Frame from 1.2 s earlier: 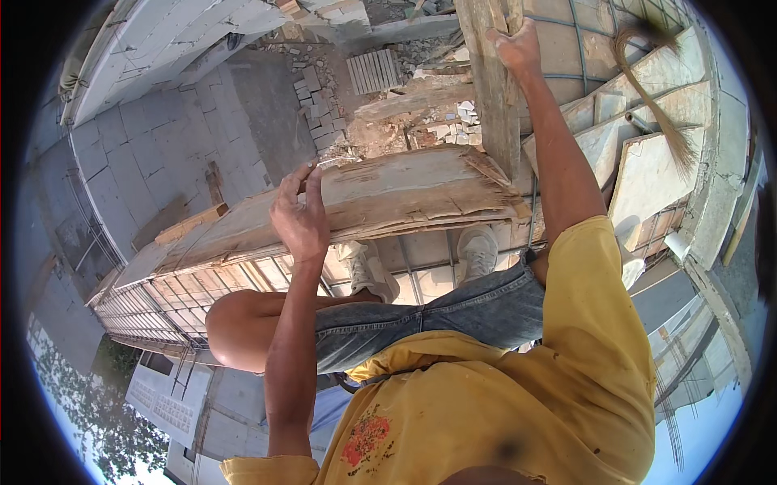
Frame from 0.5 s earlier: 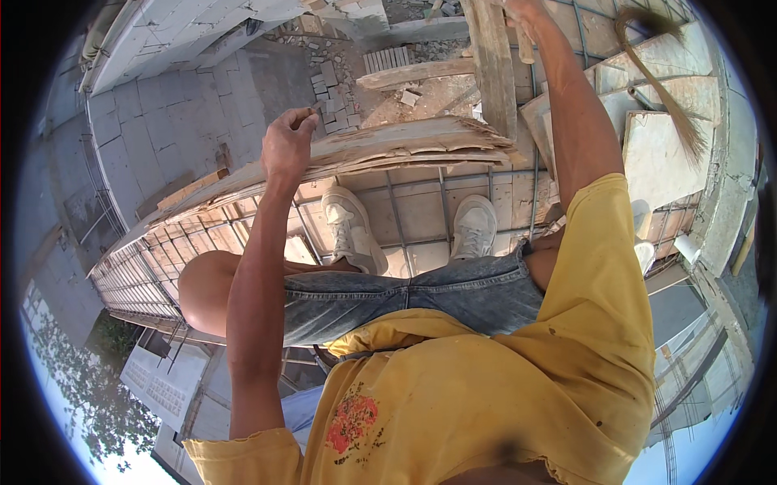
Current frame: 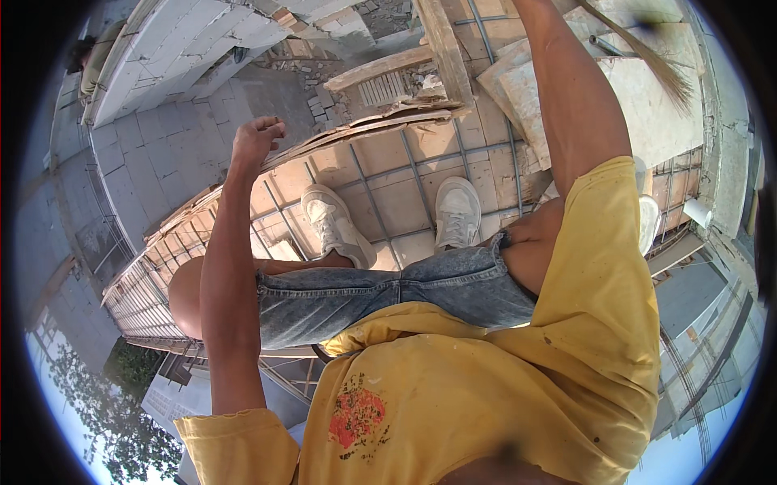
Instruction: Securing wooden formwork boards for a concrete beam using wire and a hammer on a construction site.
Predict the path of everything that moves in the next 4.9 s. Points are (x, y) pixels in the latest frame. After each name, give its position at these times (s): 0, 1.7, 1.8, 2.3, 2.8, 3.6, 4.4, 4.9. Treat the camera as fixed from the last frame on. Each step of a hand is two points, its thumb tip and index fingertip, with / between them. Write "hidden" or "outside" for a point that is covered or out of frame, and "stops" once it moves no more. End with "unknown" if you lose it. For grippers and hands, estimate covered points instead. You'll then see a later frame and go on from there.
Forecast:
claw hammer with wooden handle: hidden outside outside (457, 21) outside (464, 8) (366, 89) (357, 50)
left hand: (280, 123)/(280, 121) (359, 91)/(360, 96) (355, 98)/(357, 102) (362, 120)/(366, 124) (359, 121)/(362, 125) (361, 121)/(363, 126) stops
right hand: outside (590, 27)/(595, 16) (574, 47)/(583, 31) (486, 66)/(492, 41) (484, 33)/(497, 10) (487, 44)/(502, 34) (382, 93)/(386, 83) (380, 71)/(381, 59)

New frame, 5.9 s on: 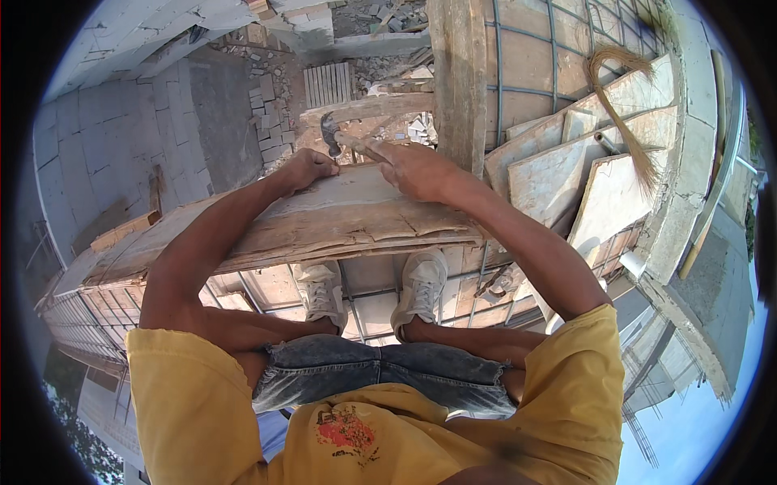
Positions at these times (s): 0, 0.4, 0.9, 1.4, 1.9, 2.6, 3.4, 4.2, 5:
claw hammer with wooden handle: (359, 145) (370, 78) (377, 146) (371, 116) (395, 37) (352, 85) (389, 48) (376, 157) (533, 251)
left hand: (338, 170)/(338, 172) (248, 190)/(253, 179) (241, 271)/(246, 229) (233, 280)/(246, 236) (236, 273)/(245, 227) (233, 270)/(244, 225) (239, 273)/(242, 231) (234, 267)/(236, 232) (355, 275)/(366, 205)
right hand: (388, 149)/(382, 126) (392, 120)/(393, 94) (397, 134)/(390, 111) (387, 121)/(385, 96) (400, 80)/(400, 53) (376, 113)/(369, 88) (388, 91)/(390, 69) (384, 151)/(388, 125) (529, 284)/(537, 278)

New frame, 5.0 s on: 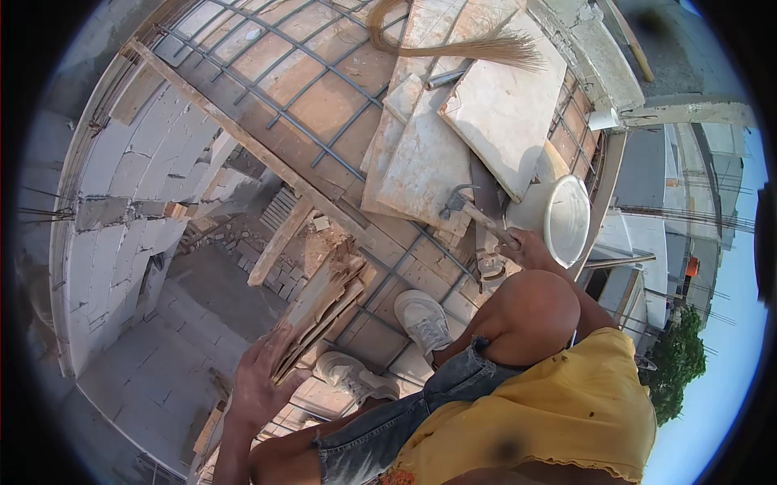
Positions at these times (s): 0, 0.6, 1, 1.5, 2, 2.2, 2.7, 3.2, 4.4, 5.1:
bundle of rusty tie wire: (419, 51) (421, 57) outside hidden hidden hidden hidden hidden hidden (100, 291)
single strand of tie wire: hidden hidden hidden hidden hidden hidden hidden hidden (55, 301) (181, 419)
left hand: (308, 372)/(286, 328) (357, 314)/(346, 281) (370, 317)/(350, 279) (191, 377)/(197, 186) unknown
right hand: (500, 250)/(505, 237) (425, 69)/(418, 50) outside unknown

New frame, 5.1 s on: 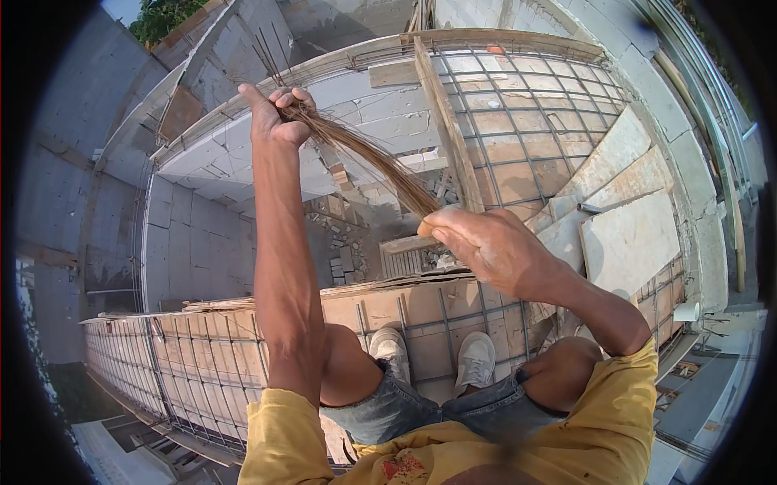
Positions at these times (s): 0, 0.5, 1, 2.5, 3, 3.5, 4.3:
bundle of rusty tie wire: (334, 131) (301, 148) (243, 121) hidden (563, 168) stops
single strand of tie wire: (395, 192) (458, 230) hidden (305, 223) (287, 207) (370, 304) (385, 305)
left hand: (236, 93)/(272, 93) (209, 130)/(233, 136) (245, 63)/(245, 76) (243, 157)/(260, 167) (232, 246)/(232, 238) (328, 310)/(328, 305) (353, 312)/(352, 303)
right hand: (444, 230)/(433, 222) (555, 272)/(539, 252) (732, 278)/(729, 269) (397, 131)/(397, 117) (435, 197)/(432, 188) (415, 275)/(416, 272) (419, 286)/(419, 286)

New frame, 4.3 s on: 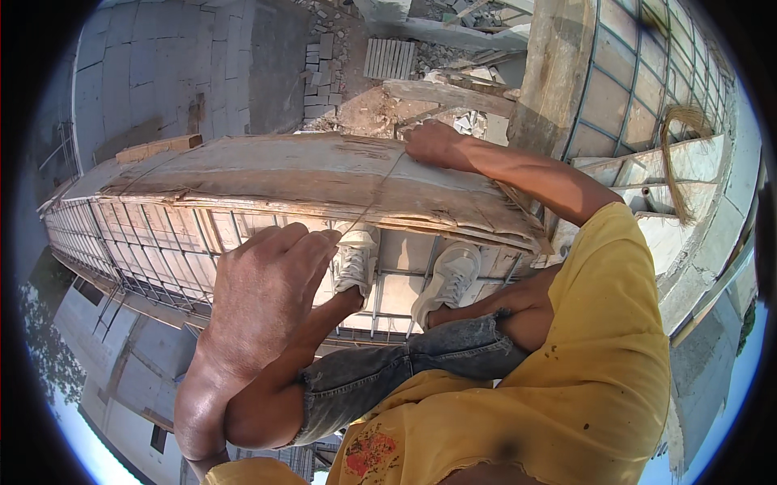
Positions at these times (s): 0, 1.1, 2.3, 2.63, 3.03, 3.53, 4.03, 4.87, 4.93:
claw hammer with wooden handle: (564, 274) (564, 274) (564, 274) (564, 274) (564, 274) (564, 274) (557, 267) (473, 110) (460, 114)
single strand of tie wire: (376, 194) (383, 192) (374, 193) (377, 189) (379, 188) (429, 193) (434, 206) (419, 179) (419, 173)
left hand: (333, 274)/(332, 253) (333, 293)/(323, 249) (342, 288)/(329, 253) (334, 292)/(319, 262) (339, 290)/(328, 262) (372, 259)/(372, 243) (376, 267)/(379, 251) (415, 273)/(428, 257) (418, 275)/(430, 260)
right hand: (425, 150)/(422, 148) (418, 142)/(417, 139) (406, 144)/(406, 137) (413, 145)/(416, 143) (423, 155)/(419, 152) (605, 132)/(602, 103) (528, 285)/(547, 280) (496, 142)/(496, 116) (484, 145)/(482, 121)

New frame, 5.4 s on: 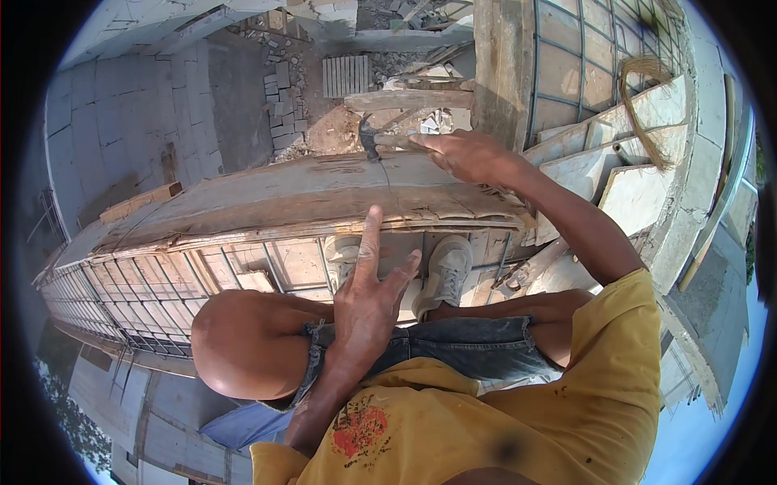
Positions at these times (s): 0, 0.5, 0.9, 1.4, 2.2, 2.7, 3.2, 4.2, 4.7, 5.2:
claw hammer with wooden handle: (401, 142) (424, 46) (460, 34) (402, 145) (414, 122) (484, 44) (584, 247) hidden hidden hidden
single strand of tie wire: (388, 182) (393, 184) (395, 185) (383, 187) (400, 181) (400, 200) (416, 207) (408, 212) (408, 221) (400, 219)
left hand: (407, 272)/(415, 257) (408, 283)/(423, 262) (413, 278)/(427, 256) (395, 285)/(411, 264) (418, 257)/(432, 236) (416, 276)/(424, 252) (412, 270)/(409, 243) (362, 231)/(310, 189) (377, 204)/(348, 173) (381, 208)/(380, 157)
right hand: (433, 153)/(419, 130) (459, 80)/(458, 49) (455, 71)/(456, 41) (427, 159)/(422, 135) (444, 130)/(434, 102) (501, 69)/(501, 42) (571, 271)/(580, 265) (484, 210)/(461, 209) (446, 210)/(407, 216) (438, 218)/(402, 224)

